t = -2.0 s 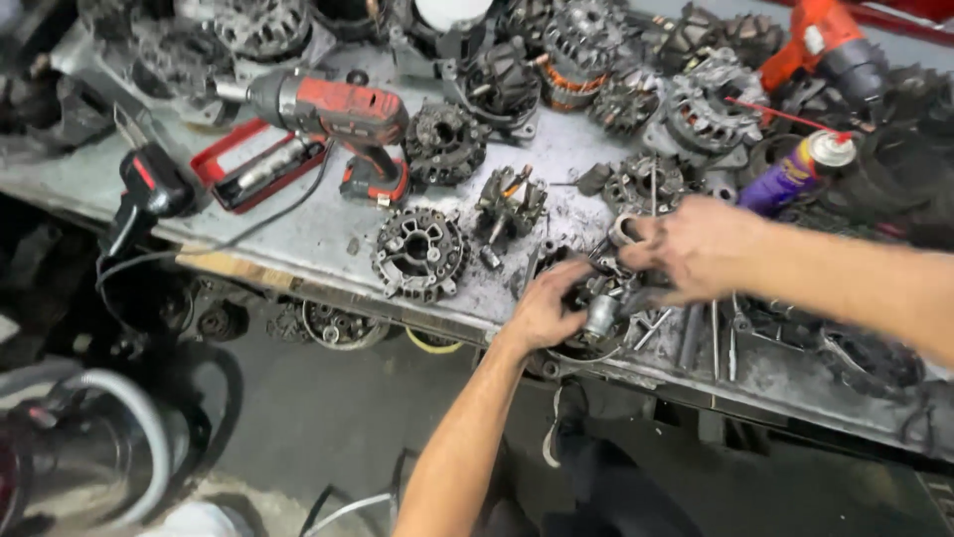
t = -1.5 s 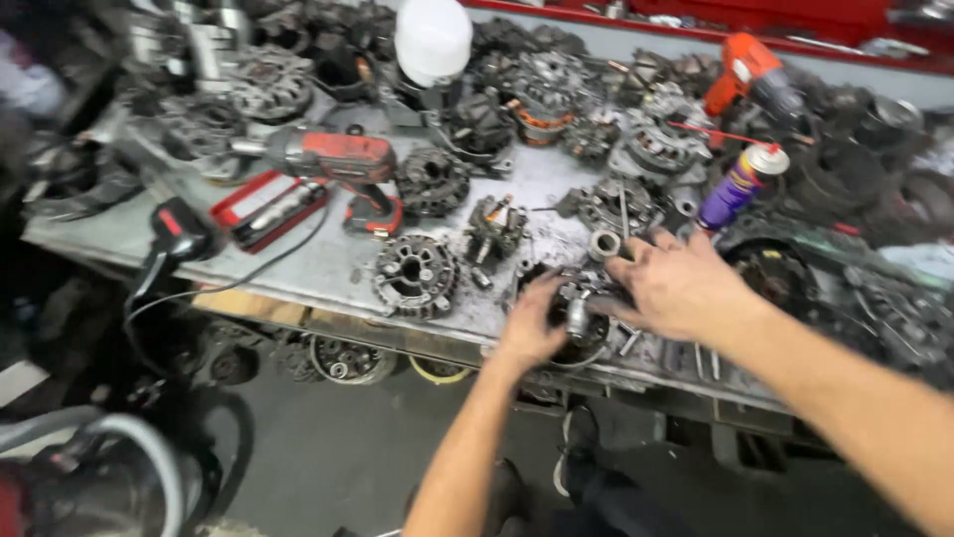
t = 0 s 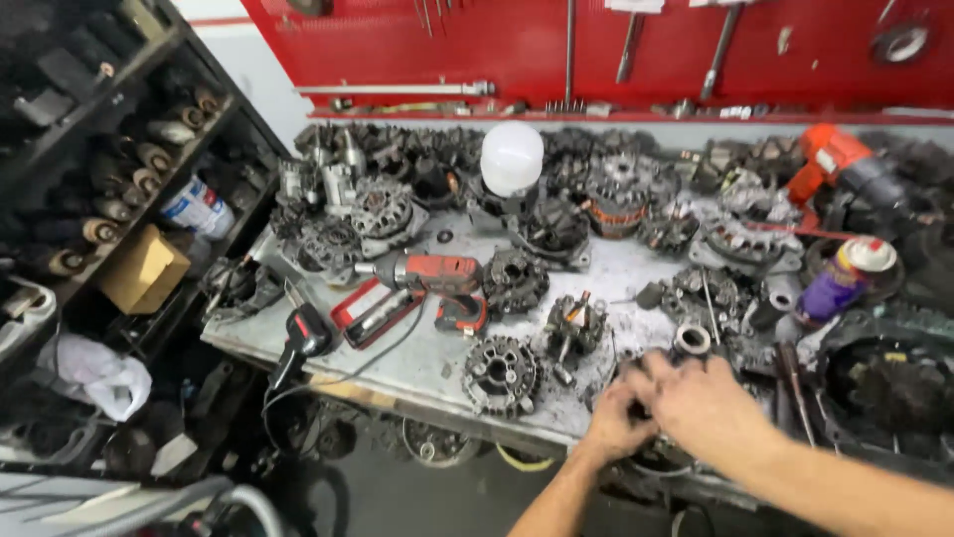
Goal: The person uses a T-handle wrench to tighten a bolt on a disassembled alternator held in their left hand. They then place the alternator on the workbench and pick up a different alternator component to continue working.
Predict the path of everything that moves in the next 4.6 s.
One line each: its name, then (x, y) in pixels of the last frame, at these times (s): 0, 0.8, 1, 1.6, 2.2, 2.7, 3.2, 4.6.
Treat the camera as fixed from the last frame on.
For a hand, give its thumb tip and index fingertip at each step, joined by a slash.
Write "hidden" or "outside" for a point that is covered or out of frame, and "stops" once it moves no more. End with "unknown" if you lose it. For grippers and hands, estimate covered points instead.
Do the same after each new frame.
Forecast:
metal bearing puller: hidden (666, 429) (671, 439) (668, 431) (667, 436) (660, 415) hidden (688, 433)
left hand: (656, 420)/(648, 407) (650, 431)/(660, 394) (657, 436)/(664, 402) (662, 428)/(663, 397) (651, 442)/(676, 399) (656, 432)/(658, 391) (659, 430)/(666, 400) (676, 428)/(681, 394)
right hand: (669, 396)/(647, 363) (728, 393)/(686, 375) (694, 444)/(737, 414) (703, 424)/(731, 424) (747, 427)/(690, 416) (692, 419)/(696, 404) (707, 430)/(680, 421) (706, 419)/(756, 417)

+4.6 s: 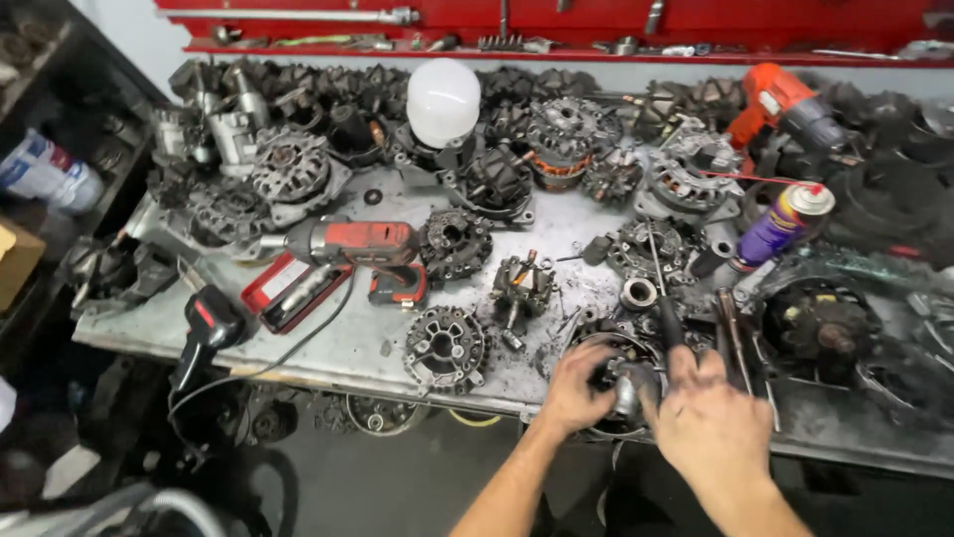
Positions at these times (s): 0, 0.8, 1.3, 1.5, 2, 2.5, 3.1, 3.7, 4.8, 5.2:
right hand: (644, 375)/(689, 368) (665, 459)/(644, 389) (642, 409)/(632, 389) (657, 419)/(656, 408) (632, 409)/(632, 398) (624, 333)/(628, 322) (675, 374)/(684, 368) (688, 383)/(671, 381) (663, 359)/(615, 324) (656, 348)/(659, 333)

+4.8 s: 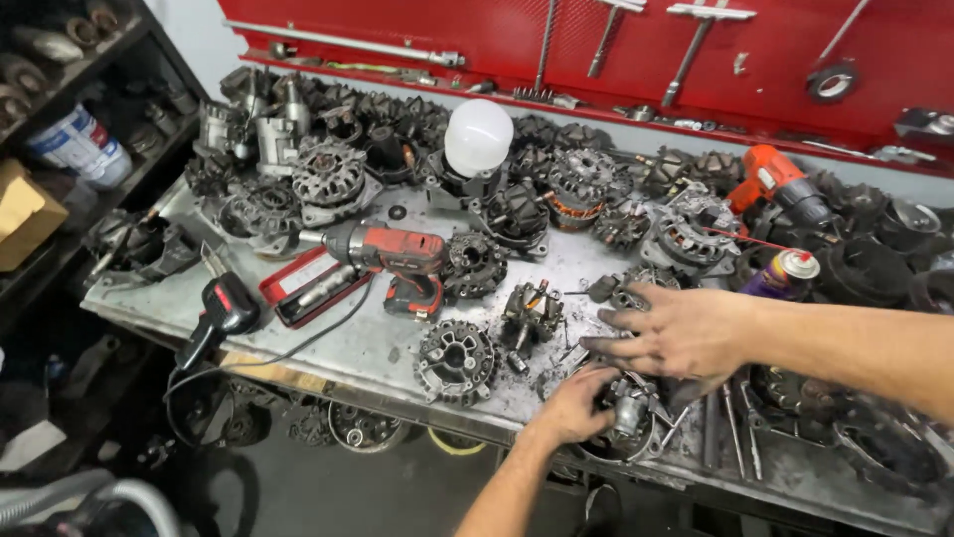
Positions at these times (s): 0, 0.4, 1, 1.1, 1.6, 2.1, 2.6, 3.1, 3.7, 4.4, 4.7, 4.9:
metal bearing puller: (629, 409) (628, 408) (634, 408) (634, 410) (636, 410) (652, 411) (645, 412) (638, 416) (630, 410) (636, 425) stops
left hand: (610, 415)/(618, 370) (619, 415)/(617, 377) (624, 417)/(622, 377) (625, 417)/(622, 378) (626, 420)/(622, 382) (637, 424)/(635, 381) (634, 420)/(636, 376) (622, 420)/(620, 378) (608, 425)/(614, 377) (617, 427)/(626, 396) (617, 428)/(631, 400) (611, 414)/(622, 390)
right hand: (674, 393)/(631, 356) (666, 383)/(669, 371) (696, 431)/(669, 399) (669, 420)/(664, 402) (650, 397)/(645, 360) (663, 397)/(702, 433) (680, 458)/(652, 432) (674, 346)/(685, 349) (656, 465)/(666, 465) (717, 448)/(722, 439) (674, 509)/(672, 500) (618, 431)/(616, 408)

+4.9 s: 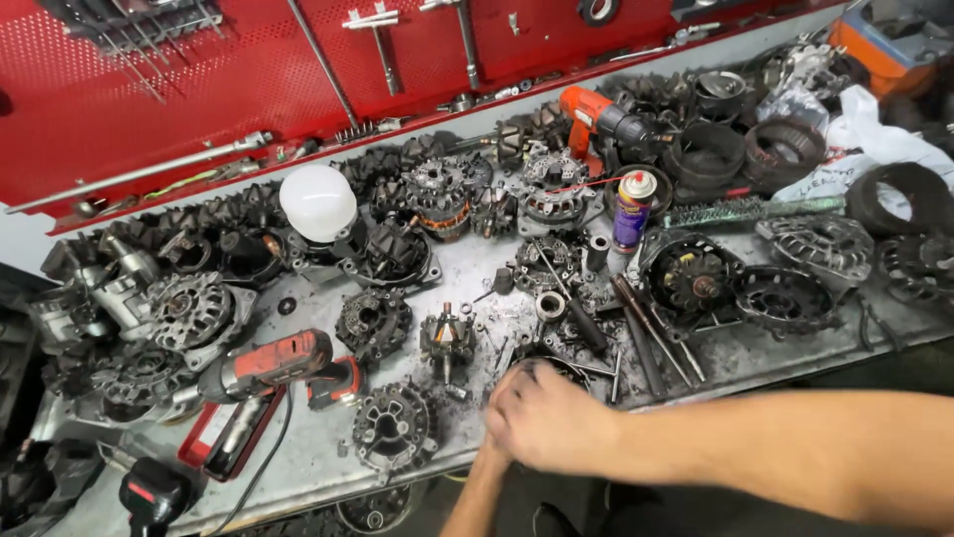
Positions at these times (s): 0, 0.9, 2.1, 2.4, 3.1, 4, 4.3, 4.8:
metal bearing puller: (543, 400) (544, 399) (553, 398) (495, 381) (439, 524) (633, 492) (697, 492) (758, 505)
left hand: (533, 389)/(535, 362) (535, 406)/(536, 368) (540, 408)/(538, 372) (516, 380)/(497, 356) outside/(410, 502) (608, 486)/(586, 449) (658, 464)/(666, 468) (716, 494)/(704, 481)
right hand: (523, 420)/(513, 401) (573, 468)/(573, 463) (572, 403)/(590, 351) (664, 435)/(688, 372) (596, 457)/(569, 456) outside/(688, 502) outside/(717, 511) (818, 526)/(813, 499)

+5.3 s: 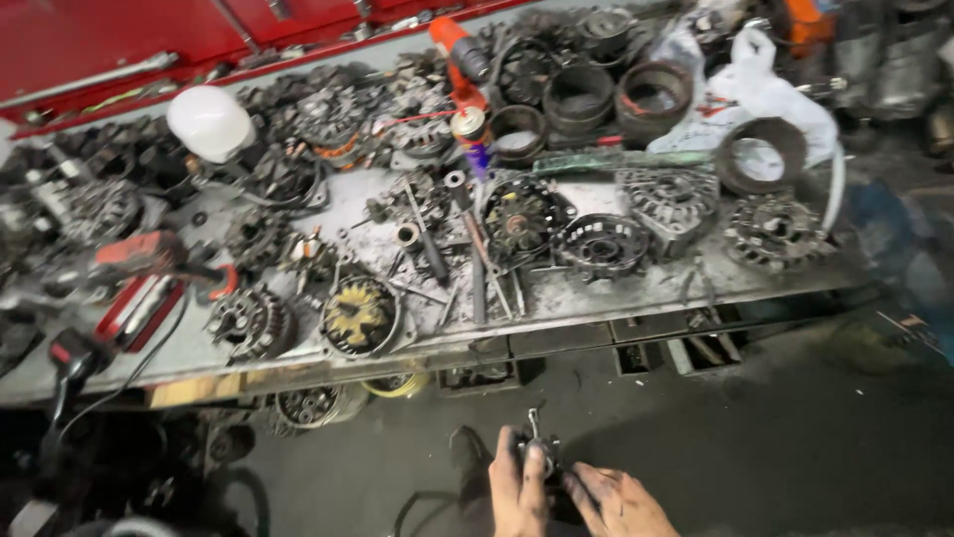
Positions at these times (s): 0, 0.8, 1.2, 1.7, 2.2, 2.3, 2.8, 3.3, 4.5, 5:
metal bearing puller: (538, 452) (364, 468) (333, 429) (327, 424) (320, 425) (316, 422) (285, 422) (284, 338) (306, 316) (207, 309)
T-handle socket wrench: (426, 297) (426, 297) (426, 297) (426, 297) (426, 297) (426, 297) (424, 303) (416, 376) (331, 332) (359, 341)
small thin T-handle wrench: hidden (536, 274) (529, 279) (529, 276) (507, 278) (500, 281) stops
left hand: (537, 454)/(537, 445) (332, 461)/(361, 450) (307, 417)/(333, 417) (304, 410)/(330, 416) (297, 409)/(324, 416) (294, 407)/(323, 413) (260, 407)/(298, 398) (251, 335)/(292, 304) (303, 288)/(316, 286) (173, 324)/(242, 291)
right hand: (572, 491)/(572, 476) (548, 303)/(565, 296) (555, 315)/(568, 298) (563, 311)/(561, 302) (545, 330)/(546, 307) (485, 333)/(491, 318) (440, 324)/(455, 310) (454, 376)/(440, 365) (396, 350)/(343, 334) (385, 354)/(390, 366)

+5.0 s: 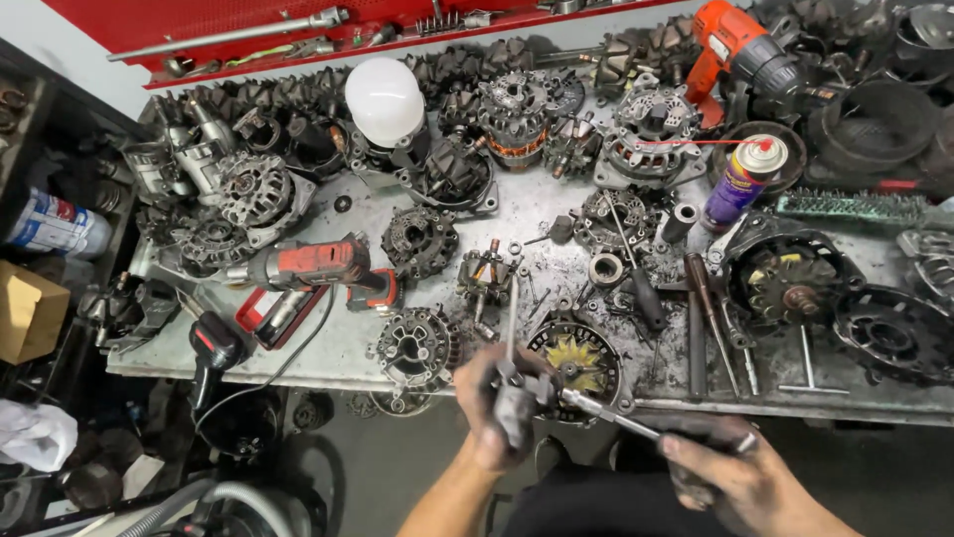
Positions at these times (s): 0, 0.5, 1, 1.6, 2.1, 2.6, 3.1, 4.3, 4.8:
metal bearing puller: (516, 397) (521, 487) (543, 410) (568, 405) (570, 417) (557, 435) (518, 483) (502, 453) (530, 423)
T-handle socket wrench: (648, 431) (641, 462) (640, 500) (713, 482) (716, 519) outside (646, 473) (571, 535) (602, 534)
left hand: (498, 426)/(537, 364) outside/(541, 449) (510, 354)/(537, 378) (520, 353)/(559, 379) (519, 382)/(564, 378) (518, 415)/(564, 408) (506, 528)/(542, 443) (461, 411)/(489, 426) (499, 388)/(522, 383)
right hand: (671, 446)/(677, 463) (666, 469)/(647, 464) (706, 517)/(637, 462) (828, 457)/(772, 407) (842, 519)/(816, 447) outside (701, 473)/(682, 466) (657, 528)/(621, 488) outside/(647, 517)

